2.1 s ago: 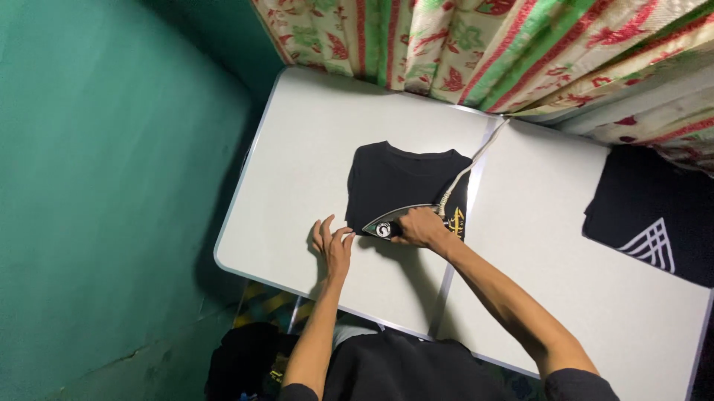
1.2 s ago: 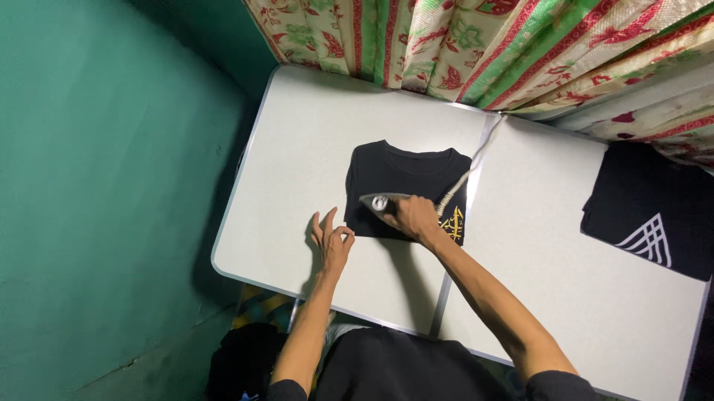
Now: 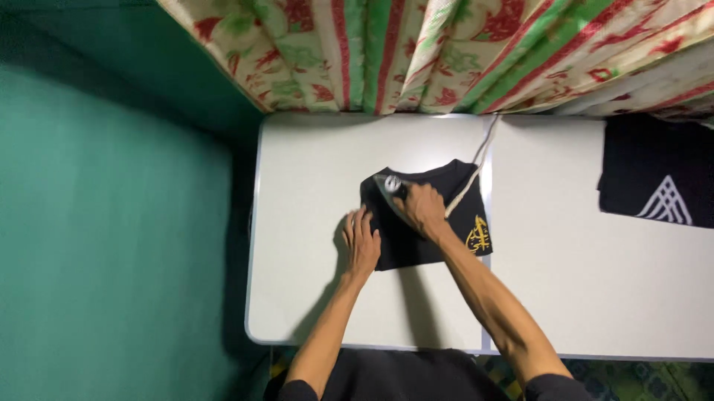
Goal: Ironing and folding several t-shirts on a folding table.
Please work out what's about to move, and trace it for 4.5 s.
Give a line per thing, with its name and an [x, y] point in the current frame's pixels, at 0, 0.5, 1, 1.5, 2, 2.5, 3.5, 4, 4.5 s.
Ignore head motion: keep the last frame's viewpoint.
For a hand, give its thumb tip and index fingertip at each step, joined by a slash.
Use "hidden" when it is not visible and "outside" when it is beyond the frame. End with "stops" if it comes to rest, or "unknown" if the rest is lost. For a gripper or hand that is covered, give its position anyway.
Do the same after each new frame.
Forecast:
clothes iron: [402, 196] [465, 217] [475, 192] [535, 171] [541, 142] [536, 165] stops
black t-shirt with yellow logo: [425, 216] [411, 217] [422, 211] [432, 204] [439, 205] [446, 207] [436, 214] stops
left hand: [381, 234]/[370, 214] [384, 217]/[371, 189] [408, 214]/[375, 176] [462, 216]/[445, 187] [484, 224]/[459, 189] [491, 222]/[465, 190] [403, 223]/[389, 203] [411, 211]/[398, 179] [412, 233]/[402, 208]
right hand: [395, 200]/[412, 192] [462, 211]/[475, 215] [478, 177]/[491, 190] [556, 161]/[560, 174] [565, 141]/[567, 154] [555, 168]/[557, 180] [475, 216]/[488, 191] [467, 202]/[467, 174] [453, 234]/[461, 208]

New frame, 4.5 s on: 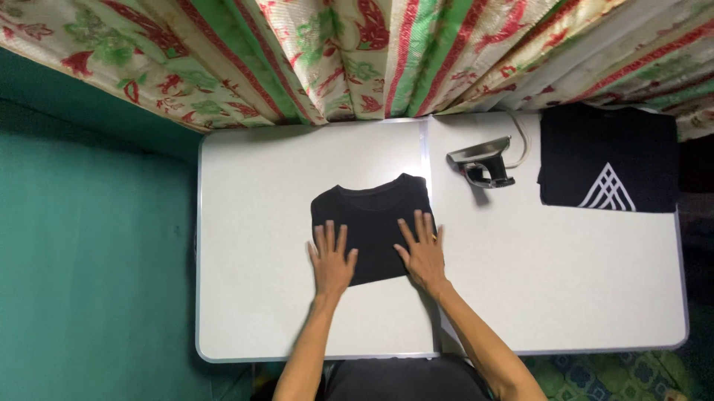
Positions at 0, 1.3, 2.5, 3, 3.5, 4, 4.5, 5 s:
black t-shirt with yellow logo: [374, 231] [583, 266] [615, 272] [615, 269] [632, 273] [668, 266] stops
left hand: [355, 248]/[342, 224] [567, 269]/[554, 257] [599, 299]/[594, 260] [596, 299]/[592, 263] [588, 288]/[585, 258] [450, 339]/[428, 322] outside outside
right hand: [396, 246]/[402, 219] [646, 277]/[656, 275] [641, 284]/[680, 267] [645, 281]/[678, 263] [641, 287]/[667, 268] [504, 305]/[500, 284] outside outside

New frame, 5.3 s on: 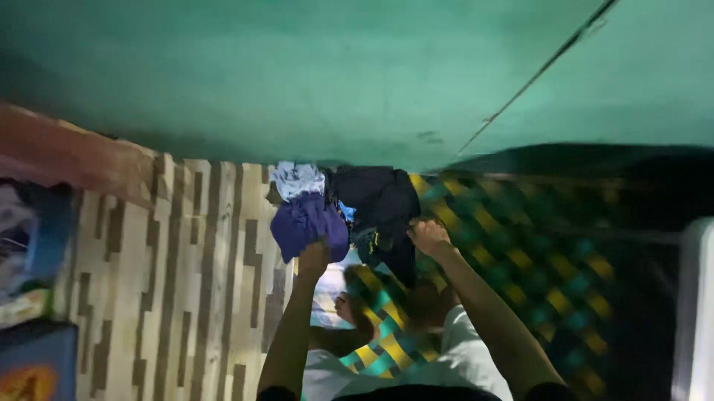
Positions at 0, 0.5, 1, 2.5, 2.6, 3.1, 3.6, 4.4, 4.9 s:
purple t-shirt: [308, 227] [311, 210] [393, 215] hidden hidden hidden hidden hidden hidden
left hand: [326, 244]/[325, 240] [325, 214]/[315, 203] [381, 206]/[365, 202] unknown
right hand: [410, 233]/[415, 226] [371, 208]/[372, 185] [386, 212]/[392, 205] unknown

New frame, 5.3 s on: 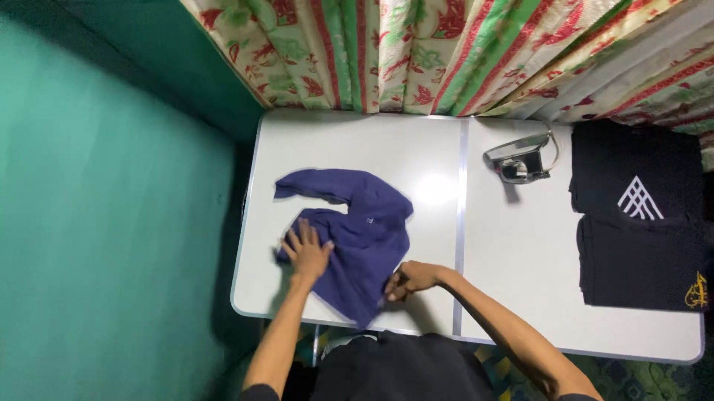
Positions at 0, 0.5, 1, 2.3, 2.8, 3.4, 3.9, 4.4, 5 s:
purple t-shirt: [355, 239] [321, 257] [365, 246] [381, 185] [382, 168] [375, 174] [382, 187] [392, 190] [408, 226]
left hand: [330, 244]/[311, 225] [315, 258]/[298, 241] [312, 229]/[295, 210] [348, 256]/[343, 238] [315, 191]/[311, 186] [350, 234]/[347, 227] [297, 213]/[286, 193] [244, 210]/[253, 203] [280, 293]/[283, 286]
right hand: [398, 288]/[391, 281] [386, 239]/[363, 223] [494, 244]/[514, 256] [478, 244]/[489, 228] [520, 221]/[531, 215] [469, 246]/[482, 230] [501, 228]/[496, 219] [522, 242]/[541, 224] [545, 272]/[544, 245]

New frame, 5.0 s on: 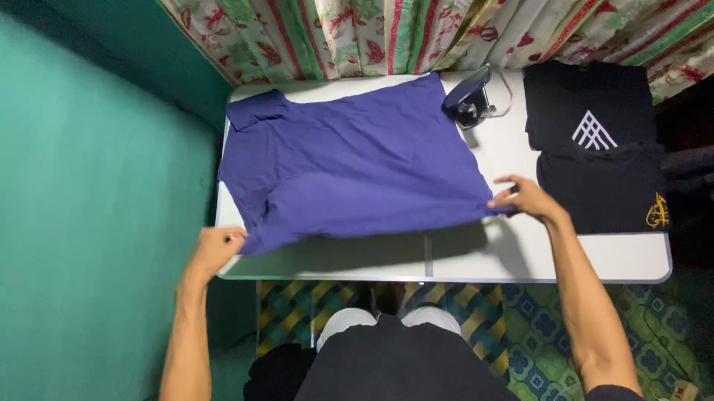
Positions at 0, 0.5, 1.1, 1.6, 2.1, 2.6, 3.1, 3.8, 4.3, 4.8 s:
clothes iron: [469, 99] [469, 99] [469, 99] [469, 99] [469, 99] [469, 99] [469, 99] [459, 100] [493, 91] [527, 89]
purple t-shirt: [357, 167] [363, 185] [360, 187] [348, 188] [335, 195] [336, 182] [335, 168] [331, 169] [346, 164] [364, 159]
left hand: [241, 238]/[245, 234] [274, 251]/[257, 244] [250, 243]/[243, 244] [254, 237]/[239, 218] [242, 184]/[240, 171] [283, 127]/[269, 103] [285, 113]/[266, 89] [305, 173]/[293, 149] [414, 169]/[411, 140] [460, 177]/[458, 141]
right hand: [492, 200]/[493, 178] [477, 223]/[490, 202] [451, 228]/[457, 210] [429, 222]/[454, 199] [407, 188]/[424, 168] [387, 116]/[402, 96] [383, 105]/[401, 83] [460, 127]/[485, 124] [480, 105]/[486, 120] [515, 102]/[519, 111]

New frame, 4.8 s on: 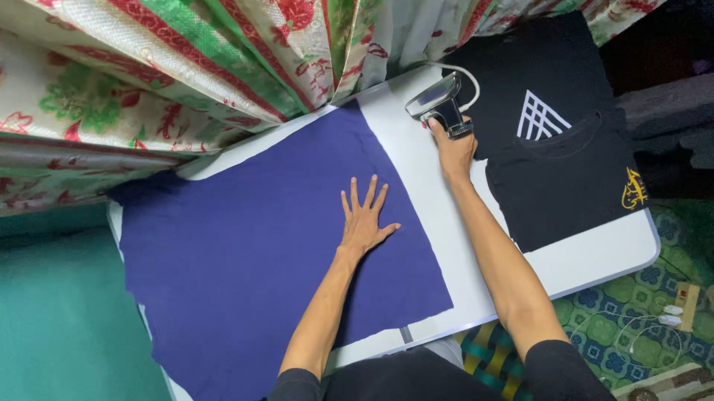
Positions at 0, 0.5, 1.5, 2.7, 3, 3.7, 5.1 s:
purple t-shirt: [279, 247] [274, 255] [273, 259] [284, 259] [289, 259] [293, 254] [271, 259]
left hand: [398, 226]/[383, 184] [275, 286]/[255, 267] [231, 380]/[202, 372] [213, 360]/[183, 349] [227, 352]/[201, 340] [217, 353]/[189, 347] [171, 364]/[165, 344]
right hand: [431, 122]/[441, 124] [370, 233]/[371, 201] [322, 316]/[320, 288] [375, 301]/[384, 271] [375, 298]/[392, 269] [402, 289]/[426, 268] [213, 352]/[203, 328]

